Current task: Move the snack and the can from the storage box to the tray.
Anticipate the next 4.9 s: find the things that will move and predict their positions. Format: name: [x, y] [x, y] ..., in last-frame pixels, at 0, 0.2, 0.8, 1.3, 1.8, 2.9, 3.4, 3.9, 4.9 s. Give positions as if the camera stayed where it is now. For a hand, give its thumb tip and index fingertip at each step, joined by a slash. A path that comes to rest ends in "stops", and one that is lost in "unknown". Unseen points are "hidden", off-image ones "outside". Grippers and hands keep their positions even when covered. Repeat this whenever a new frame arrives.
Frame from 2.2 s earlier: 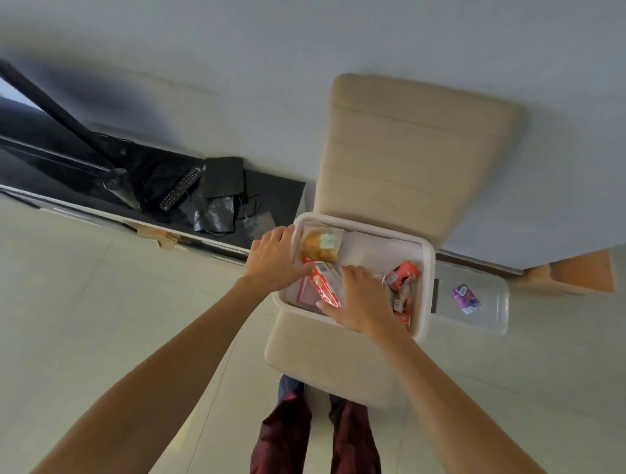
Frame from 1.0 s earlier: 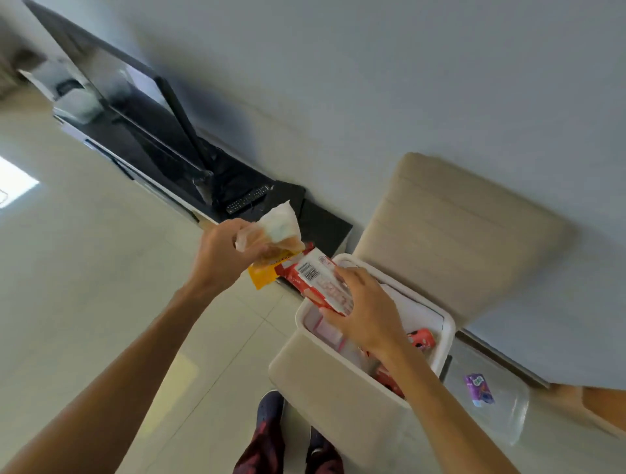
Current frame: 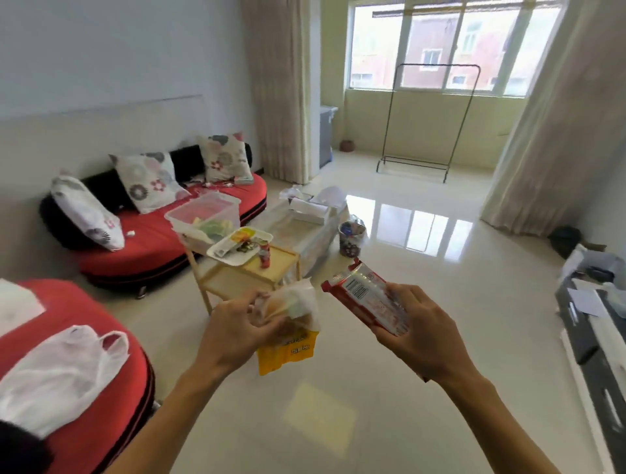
yellow and clear bread bag: [289, 325] [226, 283] [157, 210] [158, 188] [181, 197] [188, 221] stops
red biscuit pack: [372, 302] [297, 253] [206, 188] [194, 174] [205, 190] [209, 215] stops
left hand: [290, 318]/[276, 296] [223, 275]/[211, 262] [154, 201]/[141, 191] [155, 179]/[147, 173] [178, 184]/[173, 181] [207, 158]/[221, 152] [229, 184]/[257, 169] [242, 275]/[307, 276] outside
right hand: [368, 331]/[384, 289] [293, 278]/[305, 245] [206, 196]/[214, 182] [189, 176]/[201, 171] [200, 188]/[210, 185] [215, 164]/[238, 161] [218, 201]/[241, 205] [211, 337]/[220, 402] unknown

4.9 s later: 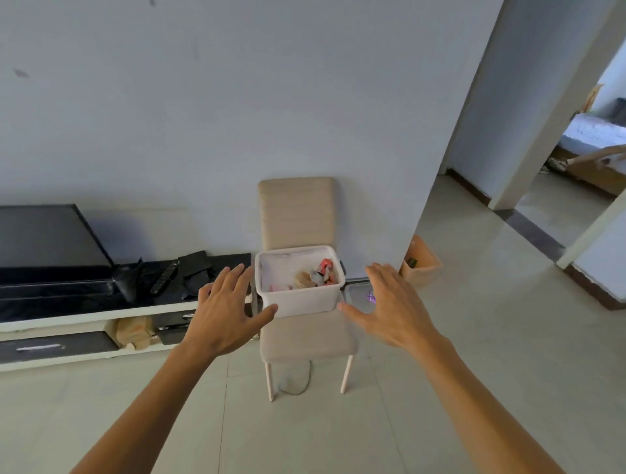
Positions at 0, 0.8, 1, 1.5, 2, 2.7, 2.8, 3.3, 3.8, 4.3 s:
small pink snack packet: [281, 287] [281, 287] [281, 287] [286, 292] [270, 240] [162, 234] [124, 271] hidden hidden hidden
pastry in clear wrapper: [304, 280] [304, 280] [304, 280] [299, 282] [297, 228] [202, 208] [165, 221] outside hidden hidden
left hand: [276, 303]/[250, 263] [282, 255]/[270, 244] [283, 270]/[274, 260] [281, 292]/[278, 287] [265, 244]/[265, 244] [163, 237]/[145, 233] [126, 272]/[101, 271] unknown
right hand: [338, 300]/[366, 263] [301, 251]/[310, 243] [299, 265]/[304, 254] [303, 283]/[297, 275] [295, 229]/[296, 222] [204, 205]/[190, 197] [169, 220]/[152, 213] outside unknown

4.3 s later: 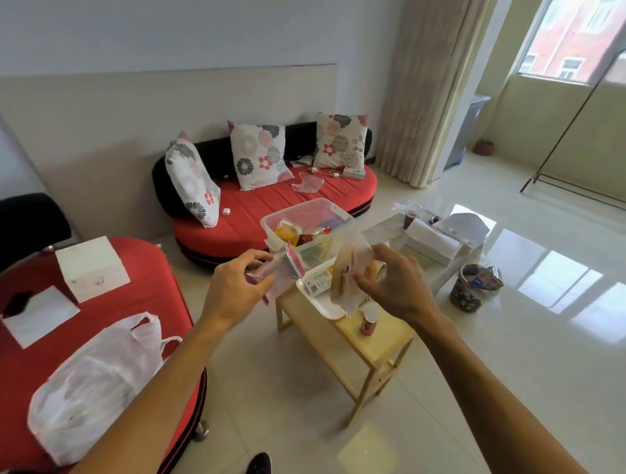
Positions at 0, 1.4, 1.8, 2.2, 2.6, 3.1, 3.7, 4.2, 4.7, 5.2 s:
small pink snack packet: [280, 271] [279, 207] [276, 212] [276, 212] hidden hidden hidden hidden hidden hidden
pastry in clear wrapper: [352, 271] [300, 222] [298, 229] stops
left hand: [273, 279]/[275, 262] [274, 206]/[278, 204] [281, 193]/[288, 189] [326, 172]/[342, 165] [385, 245]/[435, 227] outside unknown
right hand: [351, 274]/[361, 253] [298, 210]/[298, 206] [299, 197]/[311, 194] [344, 187]/[377, 186] [381, 290]/[469, 338] unknown

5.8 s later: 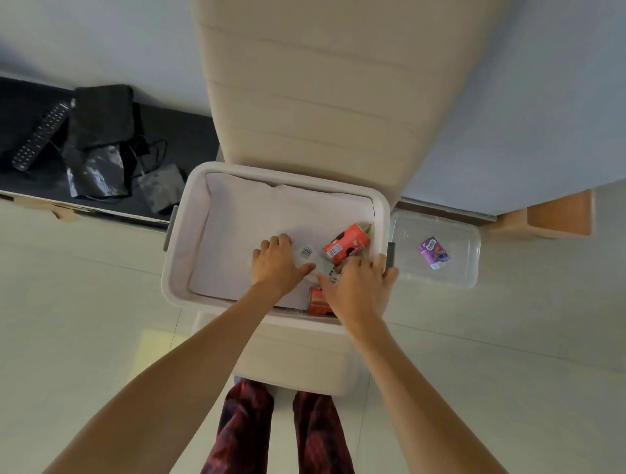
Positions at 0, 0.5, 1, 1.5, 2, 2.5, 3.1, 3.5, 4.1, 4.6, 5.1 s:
small white snack packet: [312, 261] [285, 248] outside hidden hidden hidden hidden hidden hidden hidden hidden
left hand: [314, 264]/[287, 242] [278, 243]/[268, 252] outside unknown
right hand: [317, 275]/[347, 276] [344, 284]/[345, 268] unknown

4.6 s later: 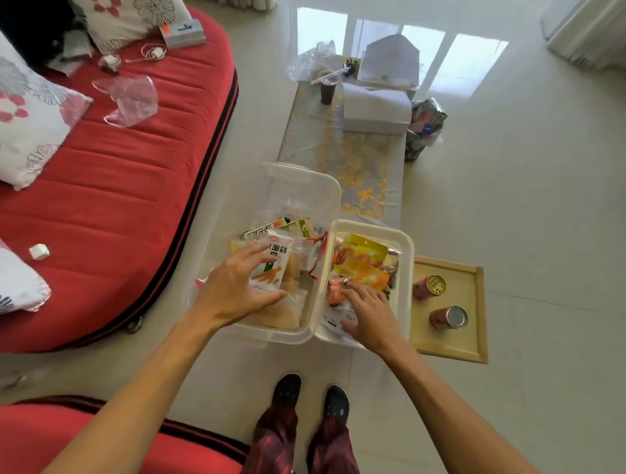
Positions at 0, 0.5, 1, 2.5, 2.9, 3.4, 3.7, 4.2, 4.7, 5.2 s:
left hand: [287, 294]/[278, 261] [430, 259]/[427, 164] unknown
right hand: [342, 322]/[342, 289] [535, 317]/[591, 241] unknown

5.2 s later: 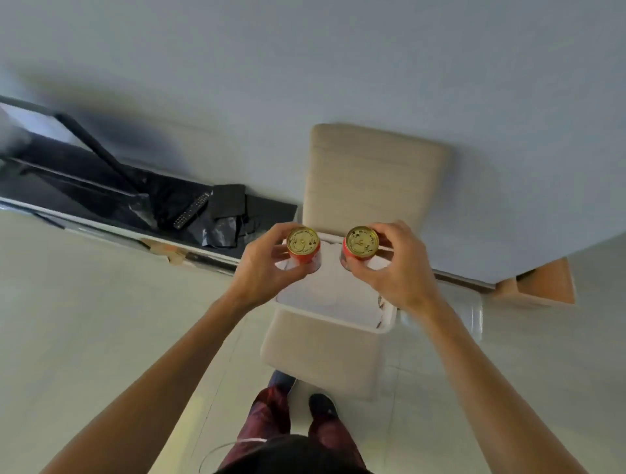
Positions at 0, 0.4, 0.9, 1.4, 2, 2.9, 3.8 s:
red can with gold lid: [303, 248] [72, 358] hidden hidden hidden hidden outside
red can with gold lid: [360, 247] [168, 299] hidden hidden hidden hidden outside
left hand: [318, 270]/[305, 233] [95, 382]/[44, 326] unknown
right hand: [345, 264]/[362, 235] [141, 341]/[149, 265] unknown

